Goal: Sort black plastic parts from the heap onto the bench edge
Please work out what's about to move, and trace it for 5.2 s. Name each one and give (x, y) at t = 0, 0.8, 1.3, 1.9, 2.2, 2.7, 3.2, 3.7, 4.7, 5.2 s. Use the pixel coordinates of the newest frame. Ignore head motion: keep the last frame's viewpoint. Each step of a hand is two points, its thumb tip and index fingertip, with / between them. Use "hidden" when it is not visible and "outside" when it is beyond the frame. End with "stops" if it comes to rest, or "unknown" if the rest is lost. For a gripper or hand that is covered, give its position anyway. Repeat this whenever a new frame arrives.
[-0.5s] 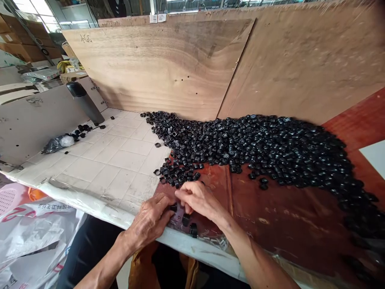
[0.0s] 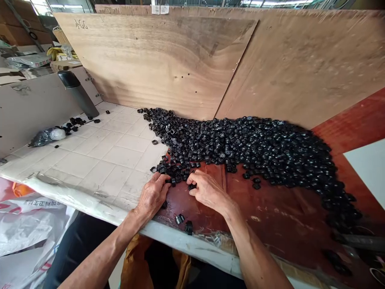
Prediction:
black plastic wheel part: (191, 186) (180, 190) (170, 185) stops
left hand: (167, 183)/(171, 180) (166, 187)/(169, 181) (170, 190)/(168, 180) (172, 189)/(170, 184) (171, 188)/(169, 180) (170, 188)/(169, 182) (170, 187)/(169, 181) (170, 186)/(168, 181) (171, 189)/(170, 183) (171, 189)/(169, 182)
right hand: (194, 190)/(188, 187) (182, 194)/(176, 189) (178, 186)/(172, 184) (175, 185)/(171, 185) (172, 183)/(173, 180) (174, 184)/(168, 185) (175, 182)/(171, 178) (172, 185)/(174, 186) (173, 187)/(174, 188) (174, 185)/(174, 184)

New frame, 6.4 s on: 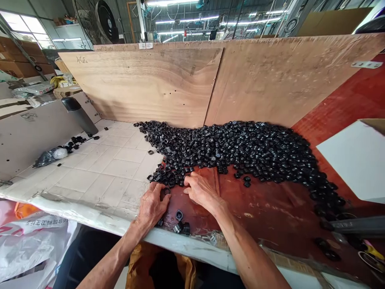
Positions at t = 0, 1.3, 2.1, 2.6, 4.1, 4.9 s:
black plastic wheel part: (164, 193) (170, 184) (168, 188) stops
right hand: (189, 190)/(187, 188) (173, 188)/(173, 182) (167, 187)/(169, 188) (171, 189)/(168, 181) (169, 184)/(175, 195) (170, 186)/(172, 191)

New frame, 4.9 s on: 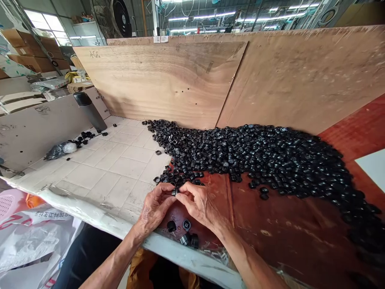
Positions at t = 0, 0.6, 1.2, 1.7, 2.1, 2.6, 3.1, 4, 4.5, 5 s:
black plastic wheel part: (175, 192) (175, 191) (178, 221) (175, 227) stops
black plastic wheel part: hidden hidden hidden (179, 193) (182, 194) (178, 191) (177, 190) (177, 192) (168, 217) (168, 217)
left hand: (175, 196)/(173, 190) (176, 197)/(174, 190) (181, 206)/(176, 209) (174, 195)/(178, 190) (177, 196)/(180, 197) (178, 196)/(176, 187) (177, 196)/(173, 189) (178, 197)/(175, 191) (176, 195)/(174, 197) (173, 191)/(172, 186)
right hand: (178, 192)/(180, 197) (179, 193)/(180, 194) (189, 191)/(192, 196) (183, 194)/(180, 192) (186, 199)/(184, 195) (180, 195)/(178, 191) (182, 192)/(181, 191) (182, 194)/(178, 191) (184, 188)/(189, 195) (183, 192)/(185, 197)

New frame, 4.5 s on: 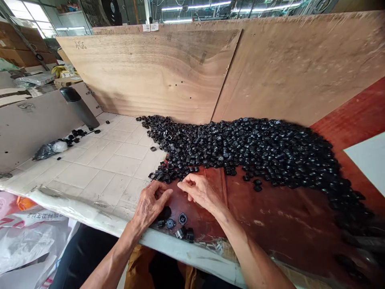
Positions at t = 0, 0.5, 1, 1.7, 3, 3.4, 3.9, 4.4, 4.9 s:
left hand: (171, 191)/(169, 193) (168, 187)/(167, 183) (168, 188)/(170, 188) stops
right hand: (179, 184)/(183, 191) (178, 188)/(180, 192) (177, 192)/(172, 186) (177, 188)/(170, 187) (174, 185)/(172, 185) (175, 182)/(182, 198) (175, 186)/(176, 195) (175, 187)/(174, 191) (173, 188)/(173, 190)

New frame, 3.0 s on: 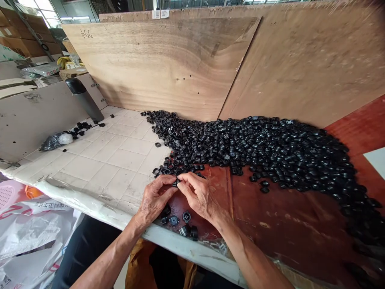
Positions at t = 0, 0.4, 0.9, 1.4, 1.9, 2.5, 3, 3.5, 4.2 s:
black plastic wheel part: (186, 217) (186, 217) (186, 217) (186, 217) (186, 217) hidden hidden (187, 208) hidden
black plastic wheel part: (176, 182) (177, 183) (176, 183) (176, 183) (177, 185) (177, 202) (175, 211) hidden hidden
left hand: (175, 187)/(175, 183) (175, 188)/(175, 182) (175, 189)/(175, 183) (175, 189)/(174, 182) (175, 191)/(176, 184) (178, 208)/(178, 200) (172, 214)/(178, 210) (181, 214)/(188, 204) (171, 254)/(174, 262)
right hand: (180, 182)/(177, 181) (181, 179)/(187, 195) (180, 183)/(181, 192) (180, 184)/(179, 187) (179, 185)/(178, 187) (177, 211)/(181, 204) (187, 210)/(191, 216) (181, 231)/(192, 203) (174, 279)/(172, 272)

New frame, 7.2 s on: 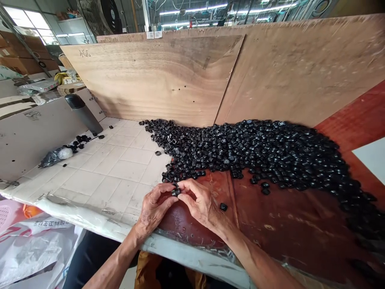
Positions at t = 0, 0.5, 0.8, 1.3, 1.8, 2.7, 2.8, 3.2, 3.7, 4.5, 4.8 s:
black plastic wheel part: (176, 191) (173, 193) (173, 191) (176, 193) (174, 192) (175, 190) (175, 192) (175, 192) (175, 192) (180, 214) (183, 228)
left hand: (175, 197)/(173, 189) (172, 200)/(171, 191) (174, 198)/(171, 191) (176, 199)/(172, 192) (176, 198)/(171, 190) (175, 197)/(171, 190) (175, 197)/(171, 190) (176, 198)/(172, 192) (176, 198)/(173, 191) (180, 220)/(182, 214) (182, 231)/(182, 226)
right hand: (182, 193)/(176, 189) (181, 193)/(174, 196) (181, 195)/(175, 195) (180, 195)/(178, 193) (180, 194)/(177, 194) (178, 191)/(182, 202) (178, 192)/(183, 203) (180, 193)/(179, 197) (180, 194)/(178, 194) (181, 217)/(184, 218) (192, 220)/(192, 223)

